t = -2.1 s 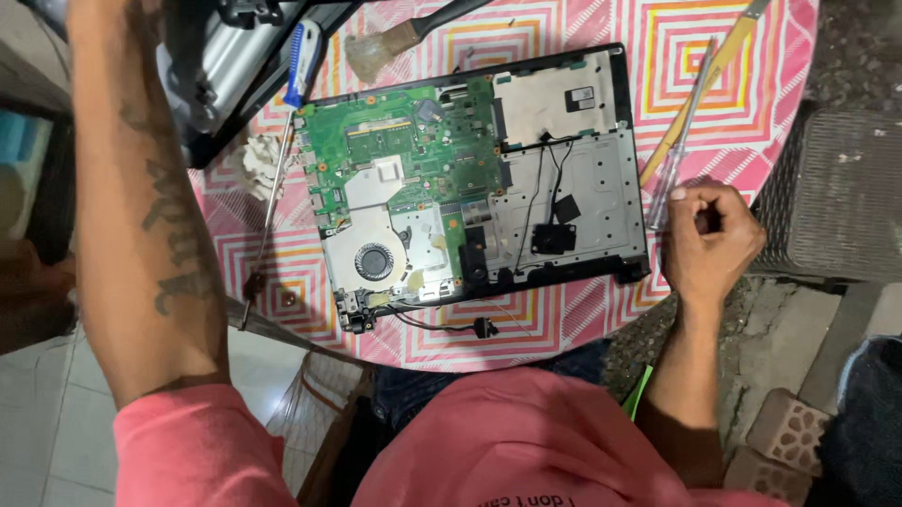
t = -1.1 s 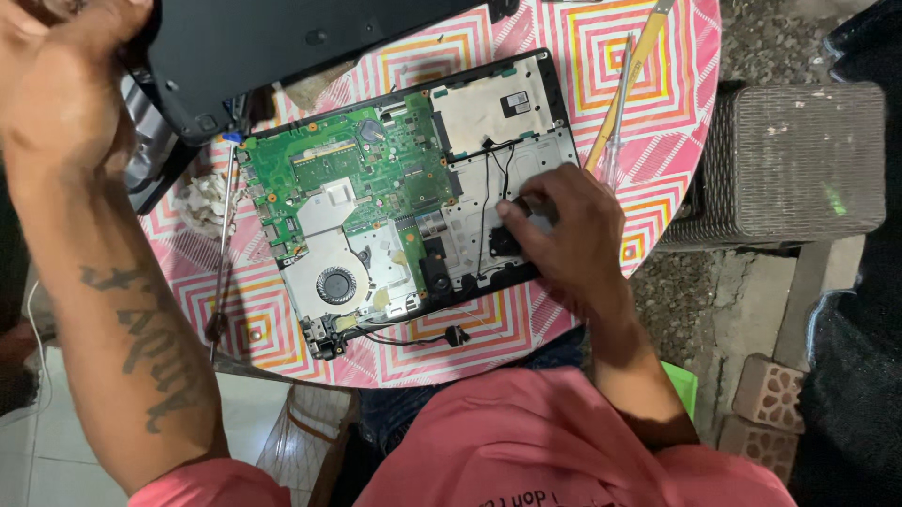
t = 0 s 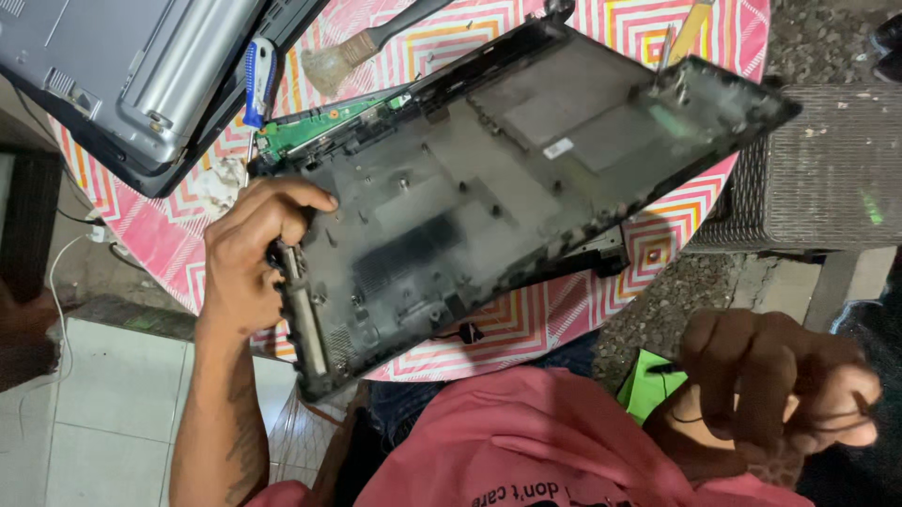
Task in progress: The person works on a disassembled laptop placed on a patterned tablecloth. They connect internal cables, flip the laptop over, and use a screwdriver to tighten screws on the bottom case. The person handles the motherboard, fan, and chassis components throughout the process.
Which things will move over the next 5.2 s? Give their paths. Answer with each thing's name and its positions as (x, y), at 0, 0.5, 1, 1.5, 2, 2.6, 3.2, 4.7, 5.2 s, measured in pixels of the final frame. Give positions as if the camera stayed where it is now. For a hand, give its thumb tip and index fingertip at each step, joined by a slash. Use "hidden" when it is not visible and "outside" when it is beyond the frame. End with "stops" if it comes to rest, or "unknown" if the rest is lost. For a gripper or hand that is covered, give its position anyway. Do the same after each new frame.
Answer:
laptop bottom cover: (500, 197) (463, 195) (448, 185) (451, 177) (445, 158) (450, 183) (445, 189) stops
black speaker with thin wire: hidden (550, 291) (518, 347) (527, 344) (523, 334) (526, 337) hidden (331, 262) (283, 256)
black speaker with thick connector cable: hidden hidden hidden hidden hidden hidden hidden (654, 283) (645, 245)
left hand: (283, 265)/(284, 254) (292, 266)/(308, 257) (300, 256)/(329, 245) (294, 250)/(324, 237) (444, 310)/(458, 281) (432, 336)/(452, 317) (516, 378)/(540, 344) (346, 290)/(326, 267) (308, 275)/(262, 248)
right hand: (870, 432)/(806, 410) (759, 373)/(733, 386) (730, 360)/(706, 376) (719, 336)/(686, 354) (716, 333)/(688, 350) (700, 321)/(676, 341) (710, 372)/(707, 372) (605, 301)/(594, 279) (621, 256)/(633, 236)

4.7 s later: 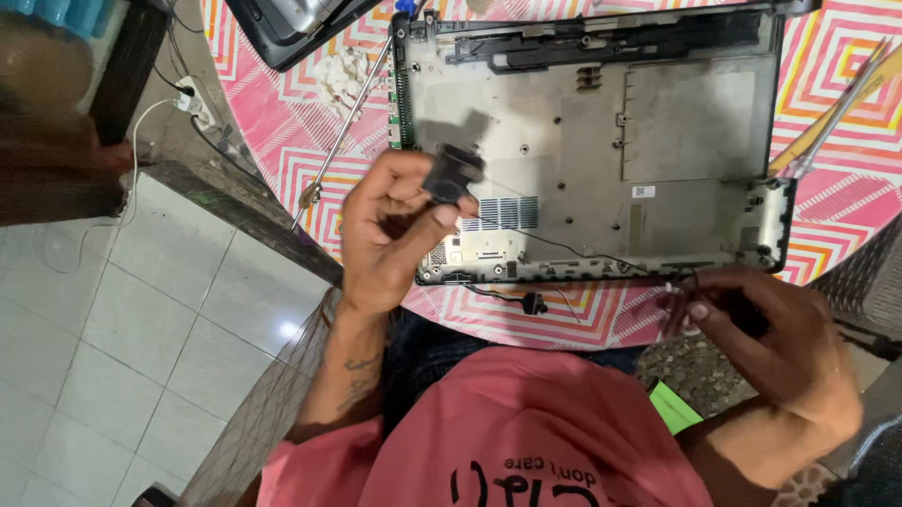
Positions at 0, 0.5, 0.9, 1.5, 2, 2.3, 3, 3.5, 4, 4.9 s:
black speaker with thin wire: (451, 175) (395, 157) (433, 194) (448, 224) (427, 216) (433, 222) (446, 228) (443, 233) (448, 237) (440, 234)
black speaker with thick connector cable: (747, 313) (755, 266) (768, 258) (793, 247) (825, 249) (825, 253) (760, 249) (733, 247) stops
left hand: (458, 209)/(444, 179) (414, 185)/(377, 141) (434, 219)/(416, 164) (444, 233)/(435, 202) (428, 226)/(422, 187) (428, 224)/(402, 223) (440, 238)/(413, 259) (436, 245)/(436, 231) (440, 238)/(448, 219) (416, 269)/(456, 241)
right hand: (697, 313)/(692, 286) (735, 271)/(760, 254) (768, 256)/(797, 241) (779, 250)/(824, 228) (815, 257)/(827, 234) (824, 259)/(811, 246) (759, 251)/(784, 234) (727, 248)/(761, 230) stops

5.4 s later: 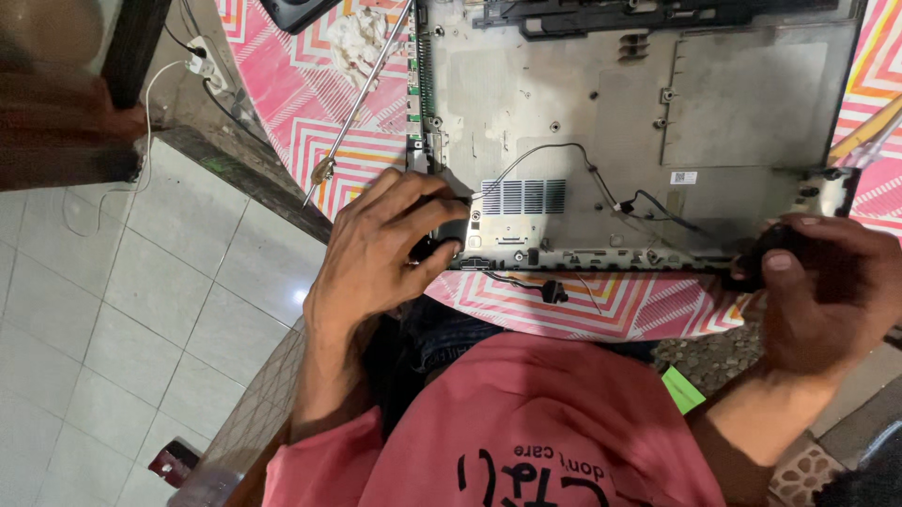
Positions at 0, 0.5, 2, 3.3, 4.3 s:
black speaker with thin wire: (451, 228) (451, 223) (454, 221) (440, 201) (625, 243)
black speaker with thick connector cable: (778, 251) (774, 250) (769, 242) (751, 235) (570, 217)
left hand: (459, 236)/(465, 213) (463, 234)/(462, 199) (453, 233)/(445, 187) (446, 198)/(425, 191) (563, 228)/(543, 202)
right hand: (775, 251)/(816, 233) (772, 249)/(810, 231) (766, 241)/(800, 219) (755, 245)/(781, 218) (627, 251)/(612, 234)

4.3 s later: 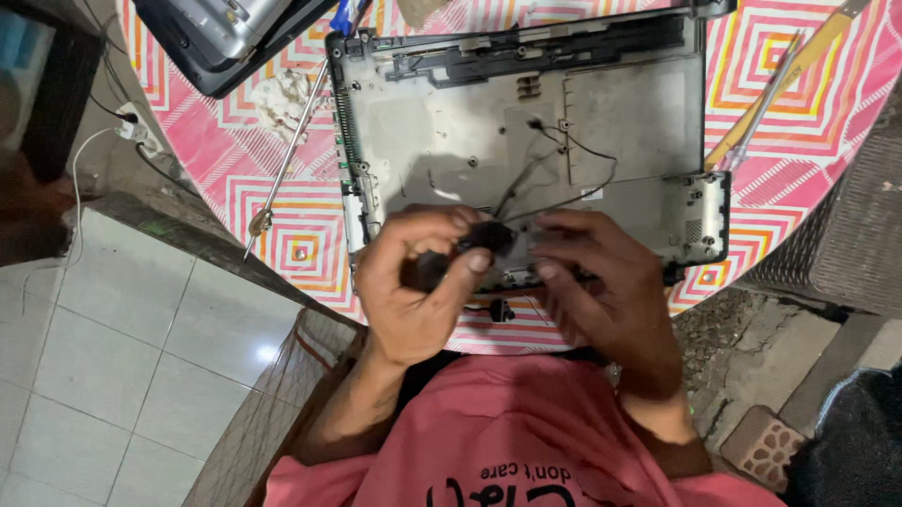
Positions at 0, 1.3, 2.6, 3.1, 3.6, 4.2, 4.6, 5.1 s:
black speaker with thin wire: (543, 256) (685, 308) (689, 269) (680, 263) (676, 264) (669, 264) stops
black speaker with thick connector cable: (486, 239) (404, 221) (392, 257) (391, 263) (389, 266) (393, 268) (399, 271) (380, 261)
left hand: (482, 251)/(460, 230) (395, 239)/(393, 229) (399, 285)/(390, 234) (377, 262)/(389, 233) (383, 251)/(391, 242) (399, 274)/(386, 251) (411, 291)/(392, 252) (393, 264)/(393, 247)
right hand: (545, 264)/(532, 250) (649, 315)/(651, 275) (650, 264)/(660, 227) (640, 259)/(650, 222) (634, 259)/(643, 225) (627, 258)/(633, 228) (627, 256)/(633, 228) (622, 257)/(625, 228)

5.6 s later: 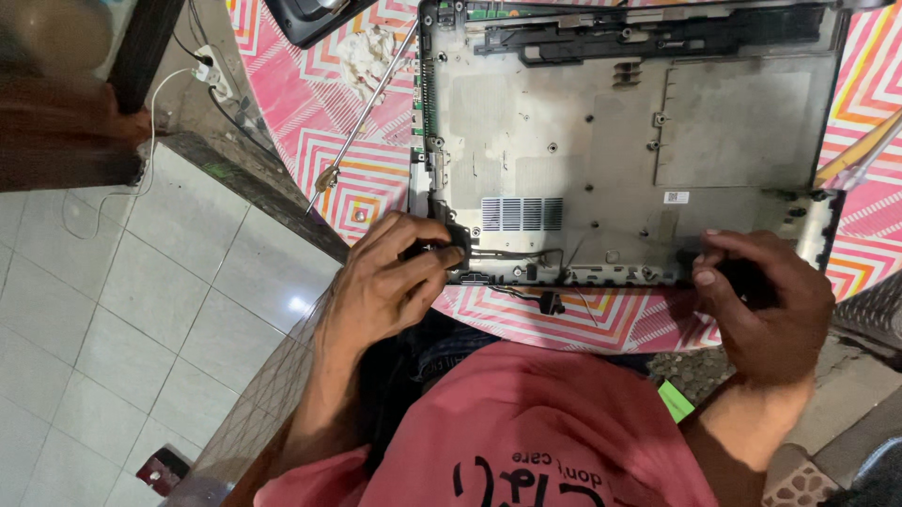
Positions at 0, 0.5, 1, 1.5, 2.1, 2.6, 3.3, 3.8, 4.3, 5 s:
black speaker with thin wire: (747, 280) (744, 280) (745, 280) (745, 281) (747, 281) (747, 281) (811, 310) (776, 249) (775, 220) (775, 220)
black speaker with thick connector cable: (451, 246) (456, 244) (453, 241) (455, 242) (455, 249) (456, 248) (464, 238) (470, 246) (472, 245) (487, 251)
left hand: (442, 256)/(456, 257) (451, 269)/(450, 264) (447, 261)/(436, 275) (452, 269)/(471, 261) (448, 264)/(473, 257) (448, 267)/(478, 255) (455, 261)/(497, 246) (492, 288)/(504, 253) (513, 287)/(512, 246) (521, 290)/(518, 256)
right hand: (699, 264)/(710, 239) (697, 263)/(706, 238) (698, 263)/(708, 239) (699, 262)/(708, 240) (696, 262)/(707, 239) (697, 263)/(707, 239) (763, 285)/(770, 266) (762, 237)/(751, 213) (578, 262)/(573, 241) (561, 247)/(560, 249)

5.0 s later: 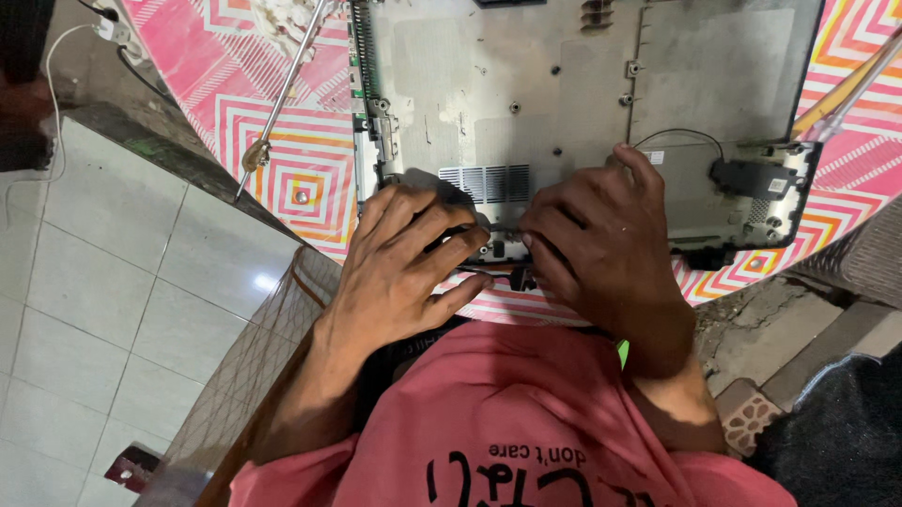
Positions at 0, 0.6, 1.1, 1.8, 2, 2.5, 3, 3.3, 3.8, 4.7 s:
black speaker with thick connector cable: (448, 232) (448, 231) (445, 233) (448, 234) (449, 235) (450, 235) (422, 220) (424, 226) (425, 227) (418, 223)
left hand: (488, 273)/(482, 236) (487, 270)/(475, 237) (485, 273)/(477, 240) (499, 269)/(505, 235) (500, 270)/(505, 234) (493, 268)/(502, 231) (418, 229)/(462, 205) (413, 220)/(433, 207) (410, 215)/(432, 206) (411, 216)/(412, 197)
right hand: (530, 224)/(529, 226) (527, 240)/(522, 237) (522, 240)/(517, 241) (525, 246)/(520, 243) (526, 246)/(522, 247) (531, 251)/(527, 247) (534, 245)/(525, 247) stops

